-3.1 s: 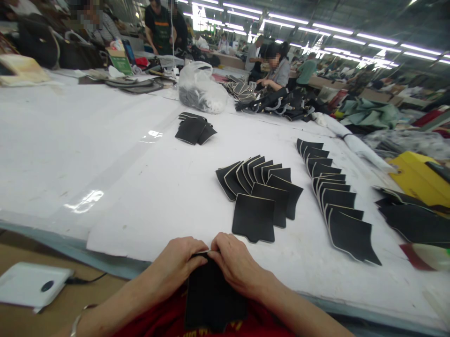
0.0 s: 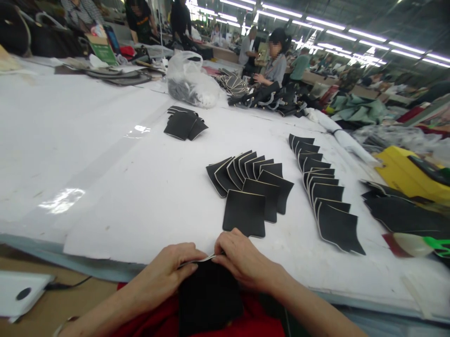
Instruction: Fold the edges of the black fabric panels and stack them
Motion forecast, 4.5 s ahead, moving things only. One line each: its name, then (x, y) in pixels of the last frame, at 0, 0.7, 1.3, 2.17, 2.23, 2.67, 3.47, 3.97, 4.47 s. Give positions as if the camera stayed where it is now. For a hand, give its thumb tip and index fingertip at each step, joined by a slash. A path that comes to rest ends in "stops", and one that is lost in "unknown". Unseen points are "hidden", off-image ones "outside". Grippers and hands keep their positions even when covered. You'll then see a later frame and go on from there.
black fabric panel: (209, 296) (212, 296) (209, 287) (203, 290) (204, 290) (205, 277) (191, 194) (194, 204) (199, 236)
left hand: (197, 266)/(205, 276) (211, 259)/(218, 273) (217, 250)/(210, 263) (208, 257)/(206, 265) (209, 255)/(205, 264) (215, 247)/(196, 256) (193, 180)/(199, 186) (192, 188)/(197, 197) (194, 209)/(193, 214)
right hand: (214, 258)/(219, 259) (218, 266)/(214, 257) (220, 259)/(225, 261) (217, 264)/(216, 264) (217, 262)/(215, 263) (214, 245)/(225, 259) (214, 183)/(214, 185) (212, 193)/(213, 190) (215, 216)/(215, 216)

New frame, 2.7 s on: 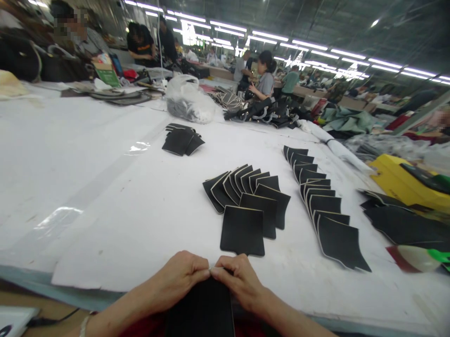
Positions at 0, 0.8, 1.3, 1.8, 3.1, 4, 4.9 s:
black fabric panel: (202, 309) (188, 216) (190, 226) (196, 260) (200, 289) (198, 305) (193, 318)
left hand: (213, 272)/(193, 284) (190, 201)/(195, 206) (188, 210)/(194, 217) (191, 232)/(190, 237) (182, 264)/(187, 261) (187, 268)/(181, 280) (190, 266)/(182, 285)
right hand: (212, 270)/(224, 285) (210, 204)/(211, 205) (209, 213)/(209, 210) (212, 237)/(213, 237) (194, 257)/(193, 256) (191, 271)/(198, 272) (198, 281)/(196, 285)

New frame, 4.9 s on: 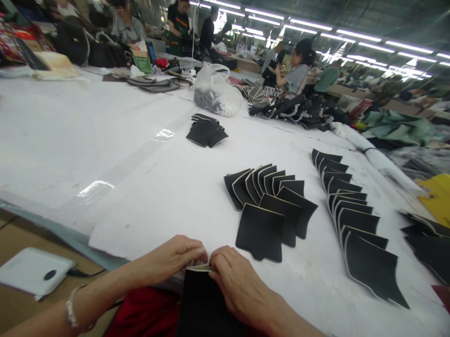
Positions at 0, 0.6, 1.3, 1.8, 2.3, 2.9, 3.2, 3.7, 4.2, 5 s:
black fabric panel: (207, 305) (208, 311) (212, 313) (212, 311) (214, 311) (212, 310) (212, 309) (212, 310) (214, 316) (210, 316)
left hand: (208, 255)/(198, 271) (198, 276)/(193, 289) (213, 271)/(213, 286) (213, 272)/(218, 288) (212, 273)/(215, 288) (220, 270)/(219, 282) (219, 270)/(217, 281) (218, 270)/(215, 282) (209, 272)/(203, 285) (208, 275)/(209, 282)
right hand: (213, 271)/(211, 274) (214, 271)/(211, 275) (218, 275)/(215, 268) (219, 283)/(221, 281) (229, 283)/(232, 287) (226, 278)/(229, 283) (234, 281)/(236, 284) (229, 270)/(236, 286) (228, 277)/(228, 292) (219, 287)/(218, 285)

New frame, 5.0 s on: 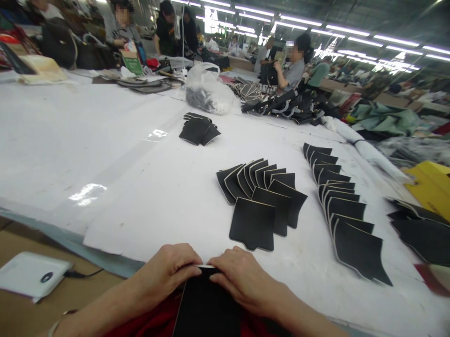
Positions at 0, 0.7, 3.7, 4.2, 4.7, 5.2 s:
black fabric panel: (206, 305) (210, 289) (197, 137) stops
black fabric panel: (252, 224) (252, 224) hidden hidden (187, 280) (194, 295)
left hand: (201, 266)/(203, 272) (203, 251)/(202, 259) unknown
right hand: (212, 276)/(212, 275) (237, 262)/(241, 275) unknown

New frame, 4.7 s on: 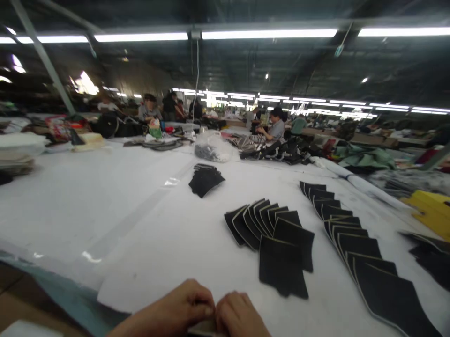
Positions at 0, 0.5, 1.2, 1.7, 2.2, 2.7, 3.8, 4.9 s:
black fabric panel: (202, 331) outside outside outside outside outside outside (221, 319)
left hand: (214, 305)/(210, 320) (199, 320)/(203, 328) (206, 330)/outside (210, 334)/outside (213, 334)/outside (225, 335)/outside (218, 324)/outside (216, 292)/(206, 310)

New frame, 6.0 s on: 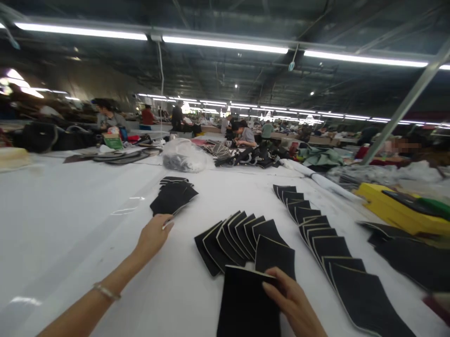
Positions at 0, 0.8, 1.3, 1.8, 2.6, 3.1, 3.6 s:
black fabric panel: (250, 304) outside outside outside outside outside outside
left hand: (174, 222)/(176, 218) outside outside outside outside outside outside
right hand: (264, 282)/(264, 286) outside outside outside outside outside outside

